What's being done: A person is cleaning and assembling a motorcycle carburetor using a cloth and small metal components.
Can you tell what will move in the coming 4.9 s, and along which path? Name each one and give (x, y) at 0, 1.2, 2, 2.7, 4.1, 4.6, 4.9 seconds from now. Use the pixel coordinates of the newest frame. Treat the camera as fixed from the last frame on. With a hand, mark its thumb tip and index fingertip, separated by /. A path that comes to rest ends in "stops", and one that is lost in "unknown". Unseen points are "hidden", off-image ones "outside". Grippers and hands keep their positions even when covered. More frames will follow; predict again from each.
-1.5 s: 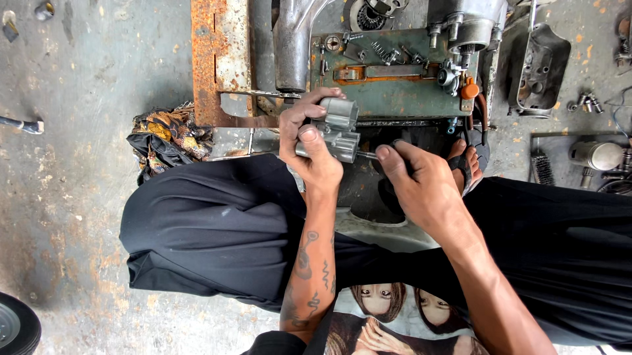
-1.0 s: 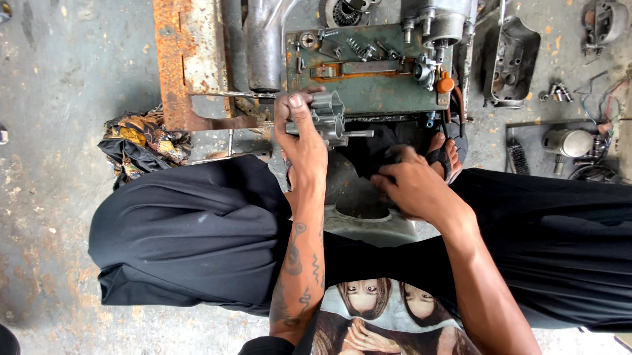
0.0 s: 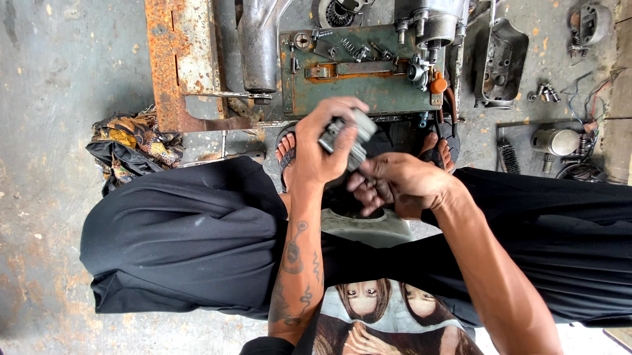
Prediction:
gray metal carburetor body: (349, 137) (335, 120) (334, 117) (340, 119) (335, 125) (339, 112) (335, 116)
thin steel drill bit: (363, 175) hidden (360, 141) hidden (353, 147) (363, 126) (356, 118)
left hand: (358, 127)/(355, 123) (353, 106)/(330, 116) (349, 103)/(327, 115) (357, 106)/(332, 116) (347, 102)/(329, 115) (346, 103)/(326, 112) (315, 97)/(320, 110)
right hand: (359, 165)/(357, 189) (359, 156)/(368, 149) (362, 147)/(368, 140) (363, 151)/(369, 141) (362, 154)/(369, 154) (369, 111)/(378, 137) (367, 107)/(372, 124)

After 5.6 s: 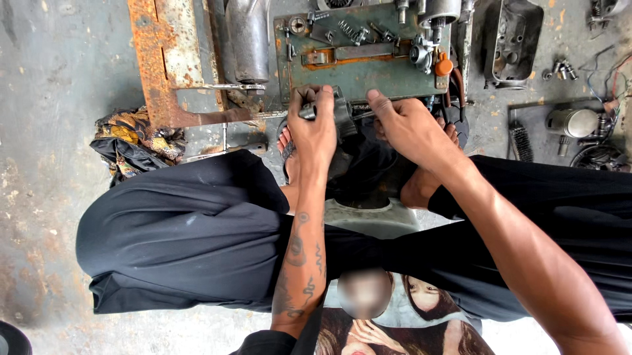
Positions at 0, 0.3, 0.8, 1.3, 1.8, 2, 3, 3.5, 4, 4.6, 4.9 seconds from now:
gray metal carburetor body: (334, 115) (333, 121) (345, 117) (336, 104) (336, 111) (333, 100) (332, 103) (330, 101) (357, 112) (332, 111) (356, 114)
thin steel drill bit: (363, 115) (353, 116) (367, 101) (367, 105) (370, 105) (377, 109) (370, 105) stops
left hand: (325, 88)/(319, 101) (325, 84)/(324, 101) (345, 93)/(340, 92) (356, 96)/(310, 82) (360, 99)/(314, 98) (363, 100)/(315, 73) (355, 113)/(314, 83) (354, 108)/(315, 85) (373, 131)/(349, 88) (360, 116)/(323, 89) (370, 133)/(345, 91)
right hand: (376, 93)/(380, 135) (360, 112)/(370, 125) (370, 105)/(372, 92) (374, 95)/(390, 107) (370, 113)/(380, 101) (387, 80)/(392, 115) (364, 126)/(365, 116) (377, 114)/(384, 105) (378, 131)/(372, 133) (374, 100)/(382, 106) (382, 140)/(383, 143)

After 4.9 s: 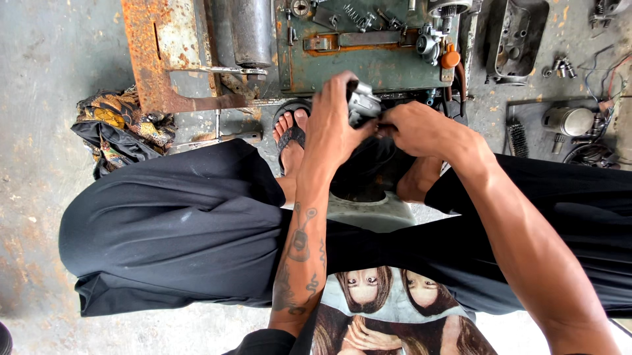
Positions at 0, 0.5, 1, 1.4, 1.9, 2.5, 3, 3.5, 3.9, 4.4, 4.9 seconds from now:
gray metal carburetor body: (362, 104) (339, 98) (357, 99) (342, 96) (365, 106) (347, 101) (365, 104) (347, 100) (357, 105) (367, 113) (342, 108)
left hand: (376, 124)/(352, 79) (365, 96)/(329, 81) (377, 115)/(346, 77) (364, 105)/(324, 75) (385, 126)/(356, 86) (369, 115)/(335, 82) (386, 121)/(353, 88) (367, 113)/(338, 81) (380, 120)/(348, 90) (381, 136)/(361, 97) (367, 101)/(337, 92)
right hand: (386, 131)/(386, 135) (398, 96)/(391, 90) (384, 124)/(388, 112) (375, 128)/(377, 110) (388, 131)/(386, 124) (377, 124)/(377, 119) (390, 130)/(391, 118) (377, 123)/(378, 113) (387, 128)/(386, 111) (385, 133)/(381, 130) (380, 102)/(379, 97)

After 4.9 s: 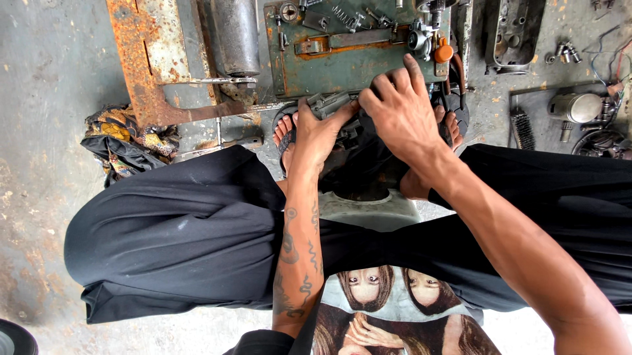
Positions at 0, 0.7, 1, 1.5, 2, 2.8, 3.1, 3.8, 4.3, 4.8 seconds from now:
gray metal carburetor body: (332, 108) (342, 103) (330, 108) (330, 96) (330, 96) (328, 97) (329, 97) (338, 116) (329, 113) (321, 112)
thin steel drill bit: hidden hidden hidden (369, 93) (375, 91) (385, 90) (384, 91) (363, 68) (362, 66) (368, 67)
black cloth: (361, 158) (361, 158) (361, 158) (361, 158) (361, 158) (361, 158) (361, 158) (361, 158) (361, 158) (362, 133)
left hand: (355, 101)/(327, 93) (368, 113)/(332, 91) (352, 103)/(320, 93) (362, 96)/(323, 79) (360, 100)/(325, 80) (350, 97)/(319, 79) (351, 96)/(321, 79) (301, 99)/(328, 90) (292, 94)/(315, 90) (282, 92)/(303, 88)
right hand: (372, 100)/(370, 95) (376, 119)/(385, 102) (372, 101)/(377, 90) (373, 74)/(380, 100) (373, 79)/(381, 113) (381, 100)/(379, 89) (376, 103)/(378, 93) (377, 81)/(383, 72) (380, 79)/(386, 62) (364, 149)/(380, 130)

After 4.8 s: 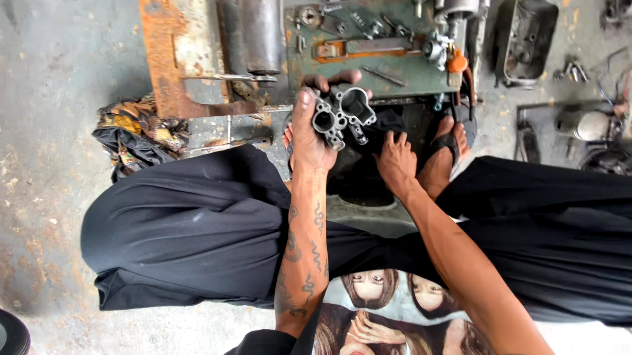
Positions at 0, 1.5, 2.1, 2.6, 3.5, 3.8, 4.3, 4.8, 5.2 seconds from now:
gray metal carburetor body: (342, 115) (345, 113) (341, 85) (356, 83) (388, 116) (399, 136) (383, 133) (395, 143) (385, 140)
black cloth: (375, 138) (373, 175) (428, 115) stops
left hand: (306, 94)/(325, 91) (307, 85)/(323, 98) (362, 87)/(325, 70) (373, 89)/(343, 73) (366, 89)/(371, 59) (414, 99)/(366, 34) (380, 109)/(366, 35) (403, 84)/(382, 25) (425, 89)/(403, 32)
right hand: (374, 154)/(391, 137) (371, 153)/(379, 142) (378, 96)/(379, 66) (372, 109)/(365, 93) (419, 92)/(373, 99) (402, 104)/(395, 118) (399, 113)/(376, 122) (400, 111)/(373, 120) (403, 111)/(361, 116)

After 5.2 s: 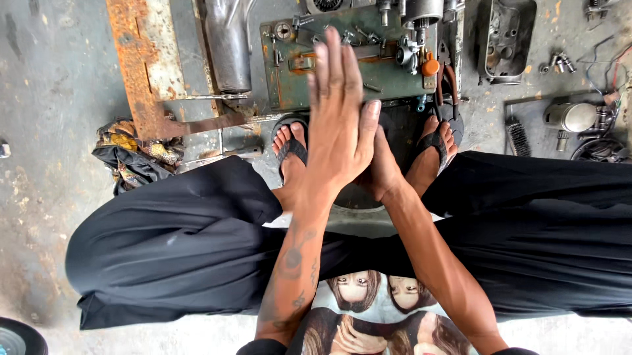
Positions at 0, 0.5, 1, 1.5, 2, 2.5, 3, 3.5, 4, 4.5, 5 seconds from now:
gray metal carburetor body: (354, 148) (341, 146) (327, 140) (342, 144) (355, 148) (366, 151) (349, 129) (323, 142) (308, 137) (321, 133) (318, 118)
left hand: (373, 100)/(344, 49) (343, 112)/(321, 87) (318, 116)/(307, 80) (366, 108)/(356, 64) (364, 104)/(359, 64) (353, 87)/(333, 38) (340, 113)/(347, 93) (309, 110)/(343, 108) (286, 101)/(321, 116) (311, 97)/(320, 101) (290, 101)/(310, 94)
right hand: (371, 118)/(333, 125) (338, 117)/(338, 118) (323, 161)/(341, 103) (363, 125)/(332, 118) (368, 124)/(345, 118) (364, 119)/(342, 124) (349, 136)/(349, 107) (316, 167)/(325, 138) (341, 142)/(346, 144) (341, 150)/(337, 126) (321, 158)/(310, 134)

